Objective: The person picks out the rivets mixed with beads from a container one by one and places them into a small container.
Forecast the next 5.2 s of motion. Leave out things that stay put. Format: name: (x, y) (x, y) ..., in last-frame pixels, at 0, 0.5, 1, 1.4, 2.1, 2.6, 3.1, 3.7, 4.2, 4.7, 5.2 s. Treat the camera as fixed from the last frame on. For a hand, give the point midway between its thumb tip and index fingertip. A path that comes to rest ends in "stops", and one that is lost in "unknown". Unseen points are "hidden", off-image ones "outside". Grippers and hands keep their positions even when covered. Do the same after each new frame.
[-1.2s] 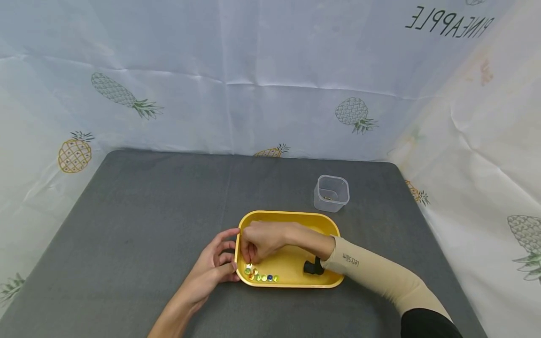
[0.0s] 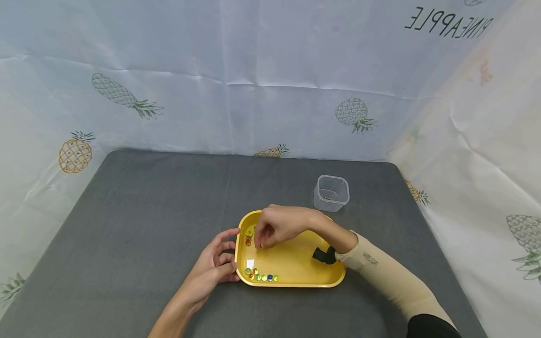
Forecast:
small metal rivet: (259, 247) (271, 234) (286, 218) (298, 206) (317, 190) (328, 186) (332, 184) (333, 185) hidden hidden hidden
right hand: (260, 251) (269, 240) (284, 223) (297, 210) (319, 194) (330, 189) (334, 187) (335, 187) (335, 187) (335, 187) (331, 186)

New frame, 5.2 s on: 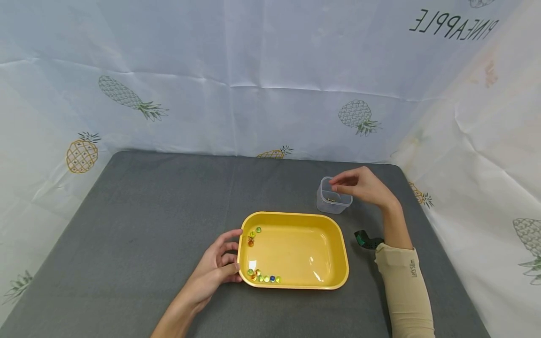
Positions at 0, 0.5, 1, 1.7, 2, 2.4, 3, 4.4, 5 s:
right hand: (334, 188) (319, 188) (303, 194) (280, 206) (270, 214) (260, 226) (251, 237) (251, 246) (252, 250)

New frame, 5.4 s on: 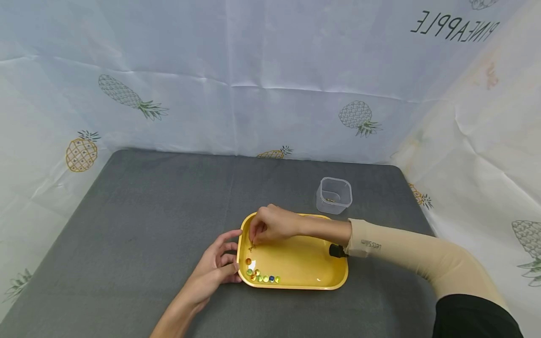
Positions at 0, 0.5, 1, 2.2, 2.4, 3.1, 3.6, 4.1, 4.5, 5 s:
small metal rivet: (252, 242) (255, 228) (266, 214) (308, 187) (315, 182) (330, 180) (332, 184) (330, 186) hidden hidden
right hand: (253, 245) (255, 230) (268, 217) (312, 189) (319, 185) (333, 182) (336, 185) stops

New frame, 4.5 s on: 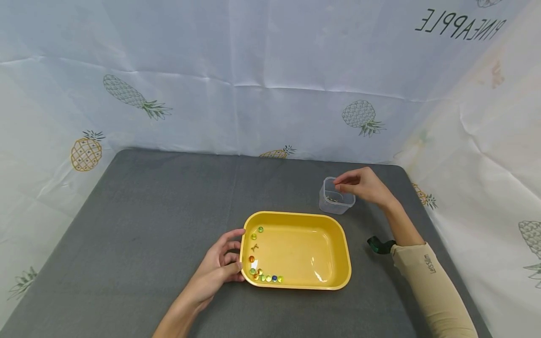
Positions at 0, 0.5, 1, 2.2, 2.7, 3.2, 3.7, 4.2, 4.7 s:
right hand: (338, 187) (338, 187) (338, 188) (326, 184) (301, 193) (276, 212) (258, 231) (252, 247) (254, 250)

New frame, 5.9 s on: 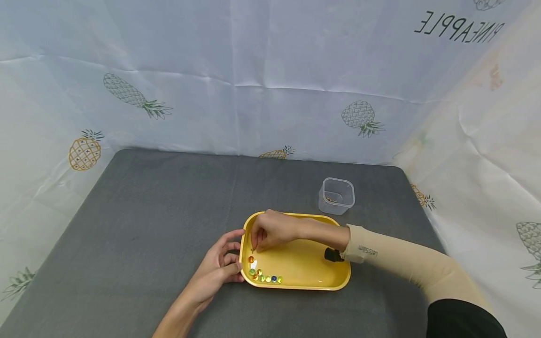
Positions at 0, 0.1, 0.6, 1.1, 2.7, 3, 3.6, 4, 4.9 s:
small metal rivet: (255, 248) (255, 247) (257, 239) (264, 224) (326, 178) (333, 179) (336, 182) (336, 184) hidden
right hand: (255, 252) (255, 250) (256, 242) (264, 227) (330, 181) (336, 181) (340, 184) stops

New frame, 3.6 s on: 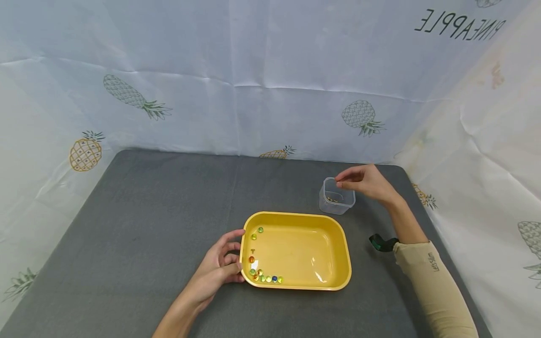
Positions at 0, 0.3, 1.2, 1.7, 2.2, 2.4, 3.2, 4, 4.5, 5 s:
right hand: (340, 184) (340, 186) (340, 186) (339, 187) (338, 186) (338, 186) (329, 185) (294, 198) (272, 219) (256, 236)

